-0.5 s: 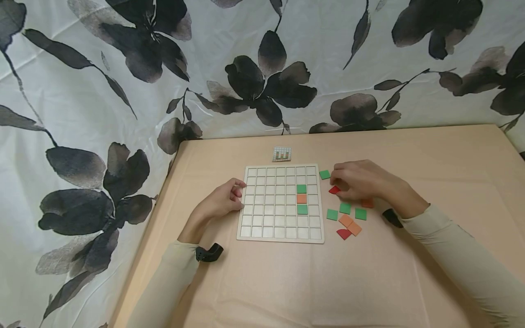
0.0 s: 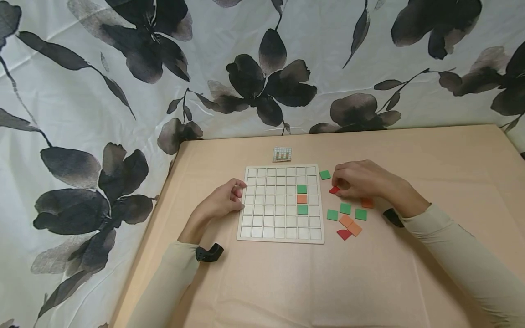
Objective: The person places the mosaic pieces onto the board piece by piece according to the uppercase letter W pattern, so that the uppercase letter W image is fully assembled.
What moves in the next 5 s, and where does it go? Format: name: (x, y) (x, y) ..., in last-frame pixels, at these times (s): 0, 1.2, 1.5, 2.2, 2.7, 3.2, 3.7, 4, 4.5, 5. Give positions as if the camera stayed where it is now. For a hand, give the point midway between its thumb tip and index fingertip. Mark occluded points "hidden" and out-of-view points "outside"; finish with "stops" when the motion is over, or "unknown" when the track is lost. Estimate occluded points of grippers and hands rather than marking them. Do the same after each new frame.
red quarter-circle mosaic piece: (334, 190) (329, 194) (323, 196) (311, 206) (306, 213) (303, 220) stops
right hand: (337, 192) (333, 194) (326, 198) (312, 208) (307, 216) (304, 221) (302, 219) (303, 219) (314, 214) (327, 213)

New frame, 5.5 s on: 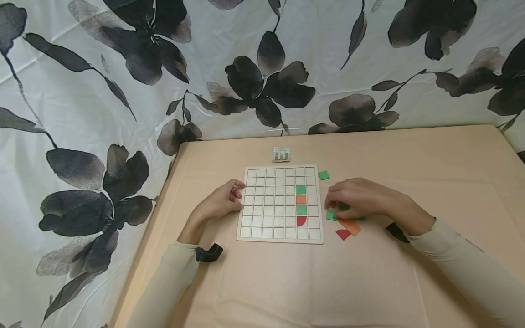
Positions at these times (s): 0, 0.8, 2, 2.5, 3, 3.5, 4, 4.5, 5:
green square mosaic piece: (331, 215) (331, 214) (330, 214) (332, 212) (331, 209) (329, 205) (320, 204) (311, 205) (303, 207)
right hand: (332, 214) (332, 216) (330, 216) (332, 216) (332, 213) (330, 207) (320, 206) (312, 207) (305, 207)

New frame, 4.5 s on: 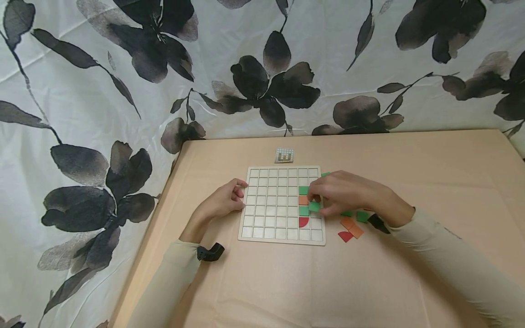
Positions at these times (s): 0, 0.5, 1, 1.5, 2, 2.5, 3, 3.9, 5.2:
green square mosaic piece: (314, 207) (306, 209) (299, 214) (293, 218) stops
right hand: (314, 209) (307, 208) (299, 215) (294, 219) (295, 221) (295, 220) (309, 216) (338, 221) (346, 228)

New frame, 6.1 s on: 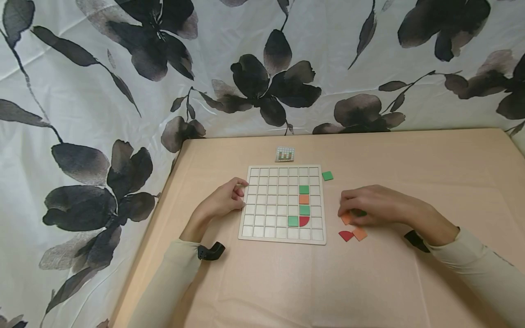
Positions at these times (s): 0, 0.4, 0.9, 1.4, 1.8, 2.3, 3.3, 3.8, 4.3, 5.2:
orange square mosaic piece: (346, 219) (346, 218) (346, 216) (344, 217) (342, 213) (328, 205) (299, 207) (289, 213) (283, 219) (280, 222)
right hand: (345, 223) (346, 222) (347, 218) (345, 219) (342, 215) (328, 207) (298, 208) (290, 215) (283, 220) (281, 221)

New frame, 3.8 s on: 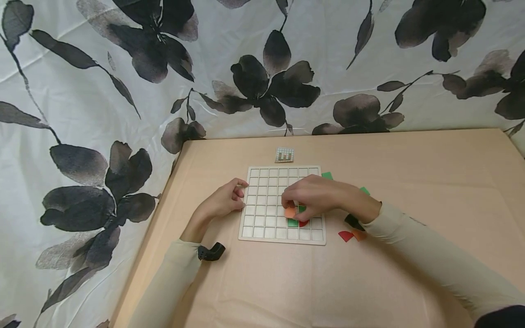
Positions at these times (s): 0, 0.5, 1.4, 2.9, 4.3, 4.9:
orange square mosaic piece: (290, 212) (284, 218) (281, 221) stops
right hand: (291, 214) (284, 219) (282, 221) (321, 208) (351, 207) (351, 206)

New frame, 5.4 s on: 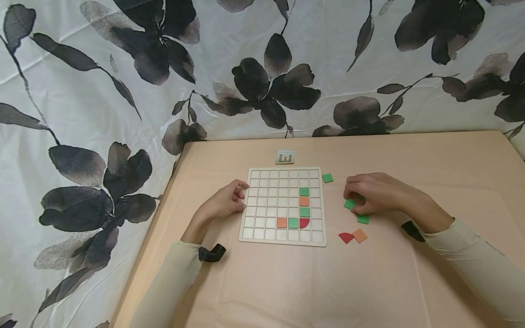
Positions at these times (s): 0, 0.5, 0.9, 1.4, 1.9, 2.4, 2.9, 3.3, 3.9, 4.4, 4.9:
green square mosaic piece: (349, 204) (348, 203) (345, 201) (338, 199) (322, 198) (307, 201) (295, 205) (289, 207) (284, 209) stops
right hand: (351, 205) (350, 205) (346, 205) (338, 202) (322, 200) (307, 202) (295, 206) (290, 208) (284, 209) (283, 211) (290, 209)

